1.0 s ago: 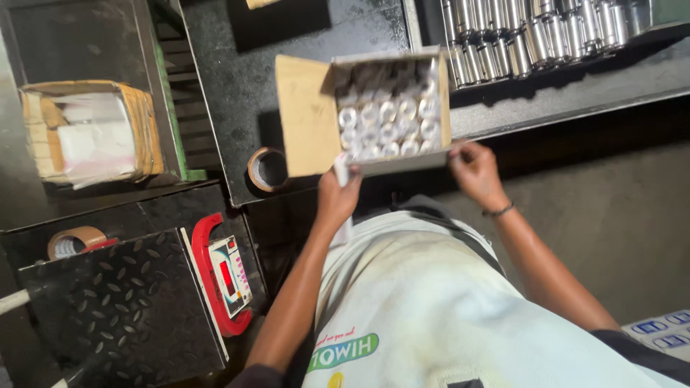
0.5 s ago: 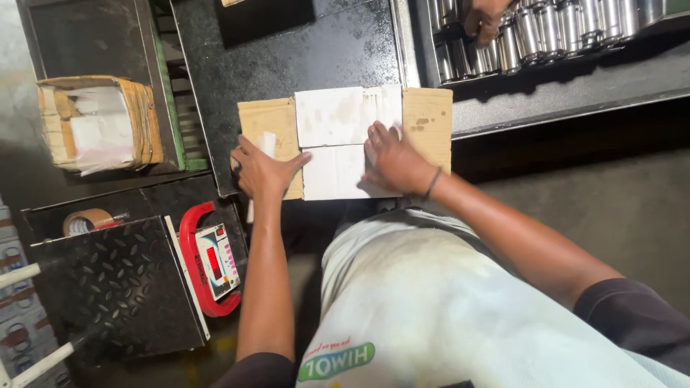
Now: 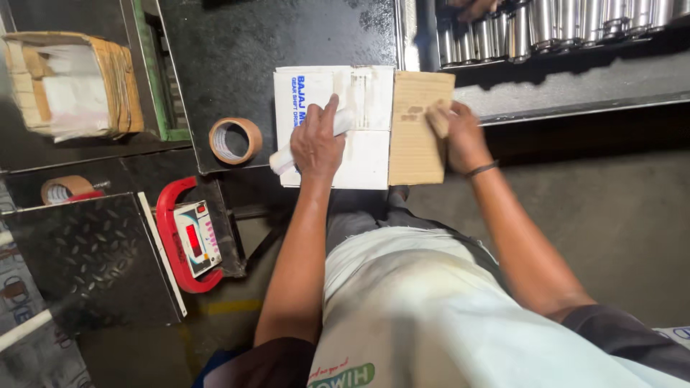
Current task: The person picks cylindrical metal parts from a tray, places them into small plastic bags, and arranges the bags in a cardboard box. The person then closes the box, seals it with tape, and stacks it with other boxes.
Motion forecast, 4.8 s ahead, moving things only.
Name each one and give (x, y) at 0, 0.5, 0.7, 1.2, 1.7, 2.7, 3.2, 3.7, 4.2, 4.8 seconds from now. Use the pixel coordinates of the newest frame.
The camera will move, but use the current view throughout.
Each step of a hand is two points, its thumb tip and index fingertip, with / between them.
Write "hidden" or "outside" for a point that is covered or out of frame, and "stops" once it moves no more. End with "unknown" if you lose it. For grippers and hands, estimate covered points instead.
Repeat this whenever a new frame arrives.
white cardboard box with blue lettering: (336, 127) (342, 121) (349, 107) (345, 124) (345, 124) (339, 136) (348, 124) (348, 126) (371, 132) (155, 235)
brown packing tape roll: (235, 140) (235, 140) (230, 137) (355, 108) (357, 115) (281, 147) (251, 159) (240, 147) stops
rolled white plastic bags: (307, 144) (314, 166) (309, 168) (319, 158) (308, 162) (282, 180) (270, 188) (331, 206) (322, 204) (204, 305)
left hand: (334, 130)/(333, 99) (351, 139)/(347, 120) (362, 143)/(353, 117) (366, 151)/(356, 123) (374, 152)/(347, 125) (344, 162)/(335, 162) (283, 176)/(270, 164) (335, 192)/(336, 193) (327, 199)/(333, 201) (201, 291)/(199, 290)
right hand: (414, 112)/(439, 84) (339, 108)/(334, 80) (258, 152)/(255, 142) (364, 125)/(364, 97) (345, 61)/(344, 57) (298, 71)/(313, 66) (300, 55)/(314, 58) (362, 70)/(367, 57) (410, 35)/(399, 50) (86, 151)/(93, 163)

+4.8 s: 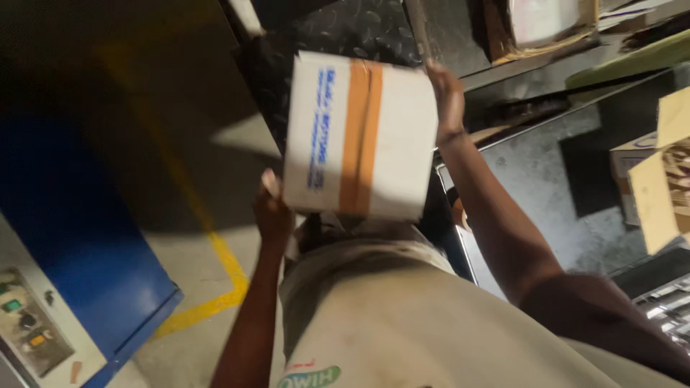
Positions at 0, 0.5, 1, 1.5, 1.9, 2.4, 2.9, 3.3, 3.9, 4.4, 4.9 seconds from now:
white cardboard box with blue lettering: (361, 138) (350, 94) (369, 77) (336, 276) outside outside outside outside outside outside hidden
rolled white plastic bags: (272, 189) (250, 193) (279, 111) (330, 307) outside outside outside outside outside outside outside
left hand: (288, 183)/(286, 178) (263, 168)/(257, 166) (296, 115)/(293, 112) (335, 295)/(339, 288) outside outside outside outside outside outside outside
right hand: (444, 67)/(427, 69) (460, 79)/(451, 87) outside/(391, 4) (282, 238)/(285, 247) outside outside outside outside outside outside outside

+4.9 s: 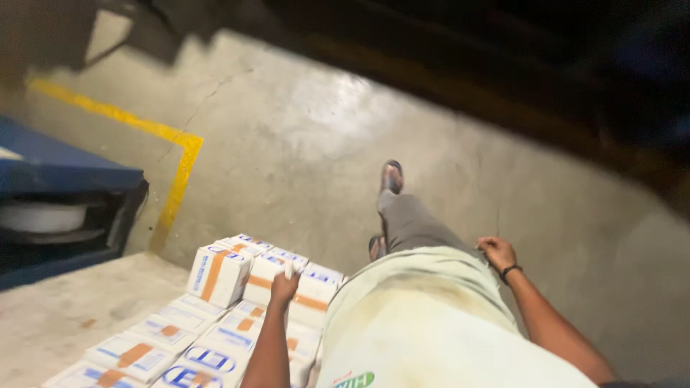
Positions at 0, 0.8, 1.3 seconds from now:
rolled white plastic bags: (288, 271) (232, 156) outside
left hand: (306, 264)/(300, 270) (233, 131)/(239, 144) outside
right hand: (471, 233)/(468, 233) outside outside

